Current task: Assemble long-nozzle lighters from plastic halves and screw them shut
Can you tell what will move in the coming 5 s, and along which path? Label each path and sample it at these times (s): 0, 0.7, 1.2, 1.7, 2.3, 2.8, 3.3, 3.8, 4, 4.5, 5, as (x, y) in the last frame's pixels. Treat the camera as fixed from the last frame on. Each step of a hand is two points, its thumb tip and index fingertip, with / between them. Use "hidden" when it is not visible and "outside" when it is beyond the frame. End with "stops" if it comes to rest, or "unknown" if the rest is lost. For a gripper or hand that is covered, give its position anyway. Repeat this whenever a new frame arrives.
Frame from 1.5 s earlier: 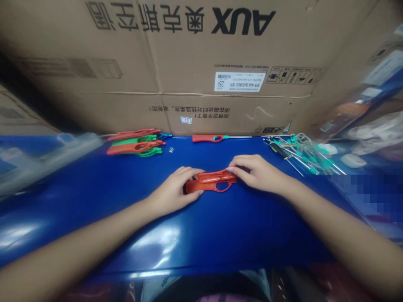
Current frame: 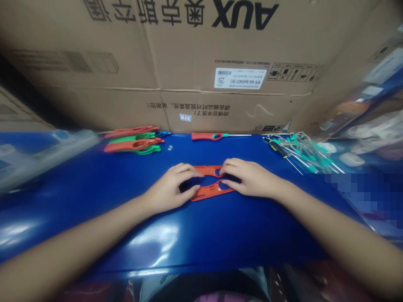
red lighter casing half: (208, 192) (208, 186) (212, 185) (210, 184) (207, 184) (202, 183) (200, 183) stops
red lighter casing half: (207, 170) (207, 171) (197, 166) stops
metal lighter nozzle with wire and green collar: hidden hidden hidden hidden (293, 139) (248, 150) (231, 168) (227, 172) (226, 170) (226, 184) (226, 179)
left hand: (198, 186)/(205, 178) (195, 184)/(204, 179) (201, 193)/(206, 181) (200, 191)/(202, 181) (197, 190)/(200, 181) (192, 192)/(188, 182) (192, 190)/(195, 181) (198, 186)/(197, 180) (196, 183)/(196, 181) (196, 181)/(194, 183) (196, 183)/(197, 182)
right hand: (224, 182)/(221, 178) (224, 178)/(222, 177) (260, 143)/(256, 139) (293, 150)/(294, 151) (285, 144)/(287, 143) (247, 155)/(249, 154) (231, 170)/(229, 170) (227, 173)/(225, 173) (226, 174)/(224, 174) (226, 188)/(223, 190) (226, 183)/(226, 184)

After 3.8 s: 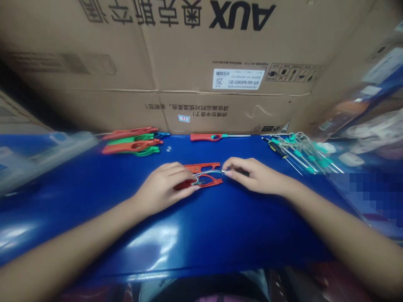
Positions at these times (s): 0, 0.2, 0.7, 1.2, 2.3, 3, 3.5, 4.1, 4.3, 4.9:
red lighter casing half: (198, 183) (198, 183) (198, 182) (197, 183) (198, 184) (199, 187) (200, 188) (201, 187) (202, 186) (204, 188)
metal lighter nozzle with wire and green collar: (225, 173) (225, 172) (225, 186) (225, 180) (225, 181) (223, 187) (224, 187) (226, 185) (227, 184) (223, 187)
left hand: (197, 187)/(195, 182) (194, 185)/(194, 183) (195, 182)/(192, 185) (195, 185)/(196, 184) (195, 182)/(199, 180) (197, 185)/(203, 182) (198, 187)/(202, 186) (197, 193)/(204, 184) (198, 192)/(207, 181) (199, 194)/(209, 186)
right hand: (226, 174)/(223, 175) (224, 175)/(223, 175) (225, 189)/(222, 191) (225, 184)/(225, 185) (227, 182)/(221, 183) (221, 187)/(224, 188) (223, 186)/(225, 188) (226, 184)/(229, 185) (228, 184)/(226, 184) (217, 191)/(216, 192)

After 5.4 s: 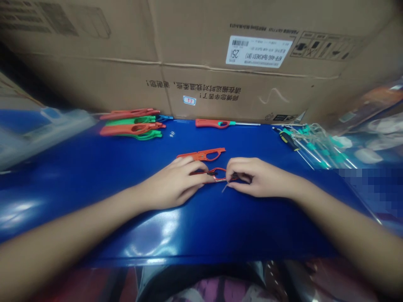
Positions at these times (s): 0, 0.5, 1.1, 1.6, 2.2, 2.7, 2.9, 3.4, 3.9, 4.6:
right hand: (232, 185)/(231, 185) (235, 182)/(232, 182) (230, 181)/(229, 182) (228, 177)/(229, 180) (229, 176)/(229, 178) (231, 176)/(230, 180) (233, 176)/(230, 180) (232, 181)/(232, 181) (234, 181)/(232, 180) (236, 182)/(233, 181)

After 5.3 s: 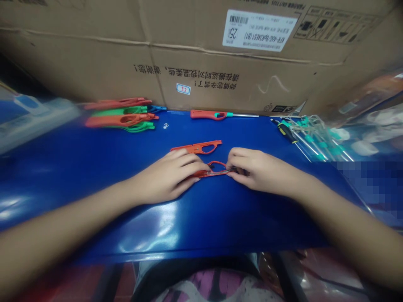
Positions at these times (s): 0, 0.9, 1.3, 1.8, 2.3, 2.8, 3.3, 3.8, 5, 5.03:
right hand: (231, 174)/(229, 175) (231, 174)/(230, 174) (232, 174)/(229, 176) (233, 174)/(230, 176) (231, 175)/(231, 173) (226, 176)/(229, 174) (227, 170)/(231, 172) (229, 184)/(229, 177) (228, 181)/(226, 176) (228, 181)/(225, 176)

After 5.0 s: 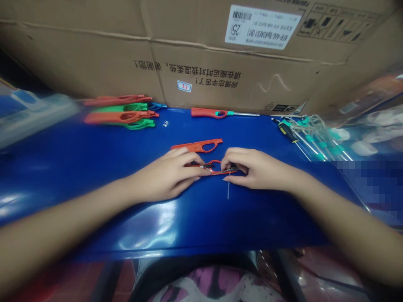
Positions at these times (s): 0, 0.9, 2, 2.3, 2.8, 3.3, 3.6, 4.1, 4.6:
metal lighter nozzle with wire and green collar: (233, 170) (245, 170) stops
small green plastic trigger: hidden hidden hidden hidden hidden (274, 124) (230, 155) (228, 152) (230, 154)
black and yellow screwdriver: (293, 139) (293, 139) (293, 139) (289, 138) (281, 137) (285, 139) stops
right hand: (228, 179)/(226, 174) (247, 142)/(242, 135) (290, 128)/(282, 124) (282, 123)/(273, 124) (275, 124)/(277, 132) (269, 129)/(268, 123) (245, 150)/(238, 149) (237, 153)/(238, 156) (236, 148)/(234, 153)

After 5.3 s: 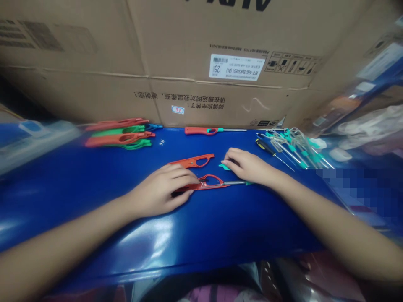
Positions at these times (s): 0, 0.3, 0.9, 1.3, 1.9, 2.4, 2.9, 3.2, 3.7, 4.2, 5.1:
red lighter casing half: (201, 184) (201, 184) (200, 185) (198, 189) (197, 190) (196, 190) (196, 191) (196, 191) (196, 191) (197, 191) (200, 189)
small green plastic trigger: (225, 167) (225, 164) (212, 180) (206, 185) (205, 186) (205, 187) (206, 187) (206, 187) (205, 188) (206, 189) (207, 184)
right hand: (222, 163)/(227, 166) (225, 166)/(231, 164) (220, 182)/(222, 184) (215, 188)/(216, 190) (216, 188)/(216, 192) (217, 188)/(218, 193) (215, 190)/(218, 193) (215, 190)/(218, 194) (216, 191)/(216, 195) (211, 189)/(215, 192) (216, 198)/(208, 196)

